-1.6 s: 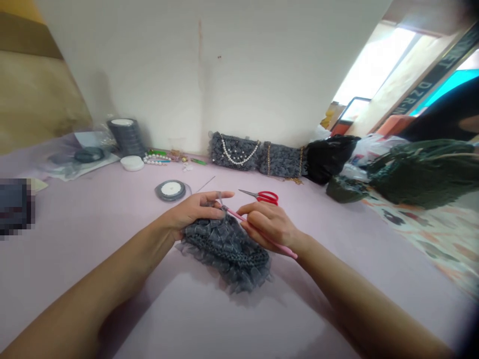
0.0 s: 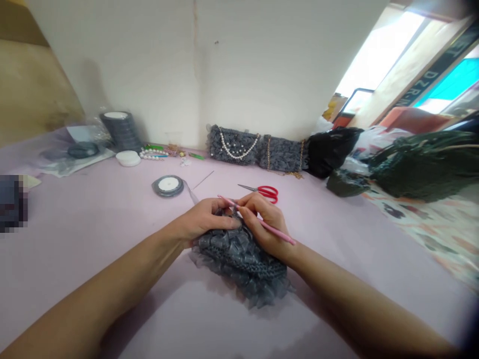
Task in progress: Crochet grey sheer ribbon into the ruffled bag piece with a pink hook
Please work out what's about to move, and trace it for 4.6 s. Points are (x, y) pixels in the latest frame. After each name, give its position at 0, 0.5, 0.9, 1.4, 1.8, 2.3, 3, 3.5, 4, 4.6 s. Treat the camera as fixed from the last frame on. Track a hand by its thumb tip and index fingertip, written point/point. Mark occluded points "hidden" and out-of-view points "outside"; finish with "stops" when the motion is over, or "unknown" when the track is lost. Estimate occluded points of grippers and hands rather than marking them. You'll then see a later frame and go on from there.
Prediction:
pink crochet hook: (259, 220) (266, 208) (266, 210) (273, 211) (272, 212) (280, 217) (258, 226) (272, 220) (266, 219) (254, 226)
grey ruffled crochet bag piece: (239, 257) (240, 233) (237, 232) (236, 232) (235, 232) (231, 223) (229, 228) (226, 226) (236, 239) (239, 236)
left hand: (243, 224)/(246, 212) (247, 223)/(241, 197) (222, 193)/(233, 190) (234, 214)/(239, 180) (239, 214)/(238, 182) (229, 210)/(232, 174) (239, 208)/(236, 188) (225, 209)/(234, 187) (237, 214)/(243, 194) (244, 208)/(231, 178)
right hand: (241, 208)/(246, 220) (248, 195)/(256, 214) (251, 199)/(250, 215) (256, 201)/(250, 214) (254, 200)/(249, 215) (259, 205)/(245, 213) (243, 215)/(246, 221) (253, 210)/(237, 210) (250, 205)/(248, 216) (241, 210)/(251, 223)

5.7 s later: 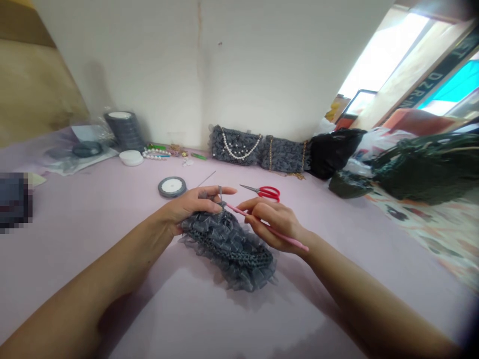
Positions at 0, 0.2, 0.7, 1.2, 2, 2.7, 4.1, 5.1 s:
pink crochet hook: (266, 226) (267, 223) (268, 214) (273, 209) (274, 212) (277, 226) (272, 215) (265, 226)
grey ruffled crochet bag piece: (228, 248) (225, 248) (248, 253) (246, 235) (243, 230) (239, 213) (240, 235) (237, 242)
left hand: (223, 211)/(234, 192) (219, 210)/(232, 193) (249, 218)/(249, 208) (226, 189)/(232, 176) (239, 216)/(232, 177) (232, 206)/(228, 169) (233, 193)/(238, 184) (239, 212)/(239, 185)
right hand: (250, 219)/(247, 227) (252, 216)/(247, 225) (244, 203)/(255, 217) (252, 196)/(264, 216) (254, 201)/(255, 217) (255, 208)/(248, 218) (250, 200)/(259, 217) (248, 218)/(253, 225)

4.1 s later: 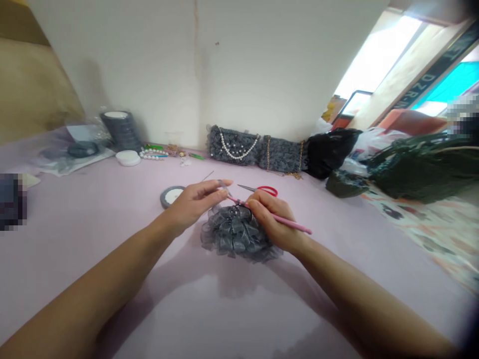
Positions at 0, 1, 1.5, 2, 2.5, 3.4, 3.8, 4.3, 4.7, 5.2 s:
pink crochet hook: (269, 214) (262, 226) (268, 223) (267, 212) (274, 208) (277, 212) (286, 215) (275, 244) (262, 233) (276, 223)
grey ruffled crochet bag piece: (238, 234) (235, 242) (227, 247) (248, 247) (241, 231) (237, 228) (234, 226) (235, 216) (235, 228) (225, 226)
left hand: (231, 193)/(235, 184) (237, 211)/(237, 184) (224, 212)/(233, 194) (249, 215)/(245, 205) (236, 196)/(239, 193) (239, 215)/(237, 178) (236, 211)/(233, 175) (237, 211)/(237, 173) (243, 212)/(237, 185) (233, 209)/(234, 182)
right hand: (247, 200)/(256, 216) (246, 218)/(251, 225) (252, 217)/(252, 226) (244, 199)/(256, 217) (253, 195)/(263, 214) (260, 198)/(258, 217) (263, 205)/(255, 219) (248, 220)/(251, 230) (245, 215)/(246, 222) (254, 212)/(243, 212)

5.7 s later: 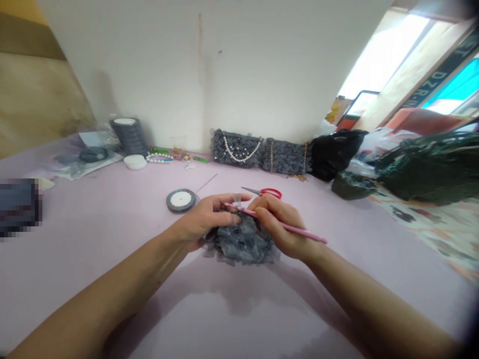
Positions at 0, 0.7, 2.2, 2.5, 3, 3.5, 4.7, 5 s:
pink crochet hook: (276, 223) (257, 225) (270, 216) (272, 214) (276, 213) (276, 216) (264, 228) (277, 224)
grey ruffled crochet bag piece: (241, 240) (239, 232) (247, 244) (250, 243) (245, 234) (244, 234) (236, 230) (229, 227)
left hand: (243, 218)/(250, 195) (246, 207)/(234, 180) (251, 214)/(246, 192) (250, 209)/(243, 191) (237, 200)/(237, 178) (243, 216)/(239, 180) (243, 211)/(237, 189) (232, 210)/(229, 183)
right hand: (257, 205)/(256, 219) (245, 213)/(251, 224) (251, 205)/(259, 218) (249, 201)/(265, 220) (257, 199)/(271, 216) (257, 205)/(261, 221) (248, 219)/(254, 228) (257, 215)/(247, 218)

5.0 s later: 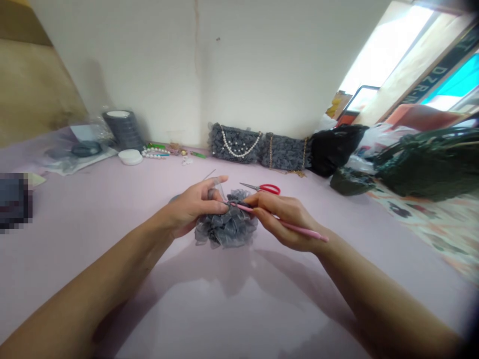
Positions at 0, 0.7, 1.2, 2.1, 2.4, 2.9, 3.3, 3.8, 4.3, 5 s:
pink crochet hook: (277, 220) (272, 217) (264, 225) (278, 217) (262, 217) (272, 210) (279, 212) (280, 211) (281, 210) (289, 220)
grey ruffled crochet bag piece: (227, 223) (244, 233) (244, 241) (230, 259) (255, 263) (252, 245) (248, 235) (247, 232) (247, 230) (241, 217)
left hand: (230, 207)/(227, 178) (237, 198)/(235, 176) (248, 207)/(242, 181) (226, 213)/(240, 192) (249, 217)/(250, 201) (248, 211)/(237, 185) (236, 193)/(236, 185) (238, 197)/(239, 176) (245, 219)/(243, 178) (238, 212)/(235, 174)
right hand: (256, 211)/(246, 214) (246, 205)/(261, 219) (248, 213)/(255, 224) (255, 210)/(256, 224) (245, 206)/(253, 218) (247, 195)/(254, 214) (252, 194)/(259, 213) (258, 199)/(263, 215) (261, 199)/(264, 214) (269, 207)/(264, 222)

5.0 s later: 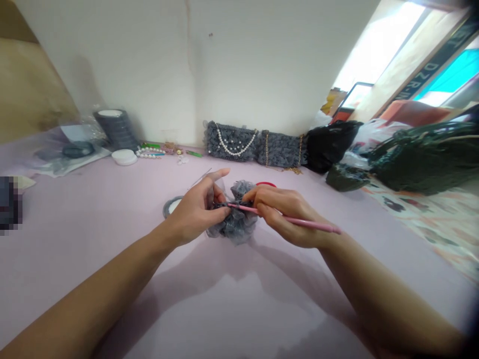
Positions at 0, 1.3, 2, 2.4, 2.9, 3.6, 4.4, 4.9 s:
pink crochet hook: (283, 217) (273, 222) (248, 220) (261, 221) (271, 217) (261, 213) (251, 220) (260, 222)
grey ruffled crochet bag piece: (235, 215) (233, 208) (225, 211) (218, 214) (217, 219) (229, 229) (230, 226) (219, 228)
left hand: (233, 211)/(229, 172) (225, 205)/(227, 174) (235, 202)/(227, 185) (224, 210)/(225, 184) (220, 217)/(233, 192) (230, 214)/(239, 193) (239, 205)/(236, 185) (227, 208)/(231, 185)
right hand: (262, 205)/(258, 220) (251, 207)/(248, 219) (236, 211)/(240, 218) (243, 214)/(238, 216) (246, 208)/(233, 215) (241, 202)/(249, 216) (238, 209)/(245, 221) (243, 216)/(247, 224)

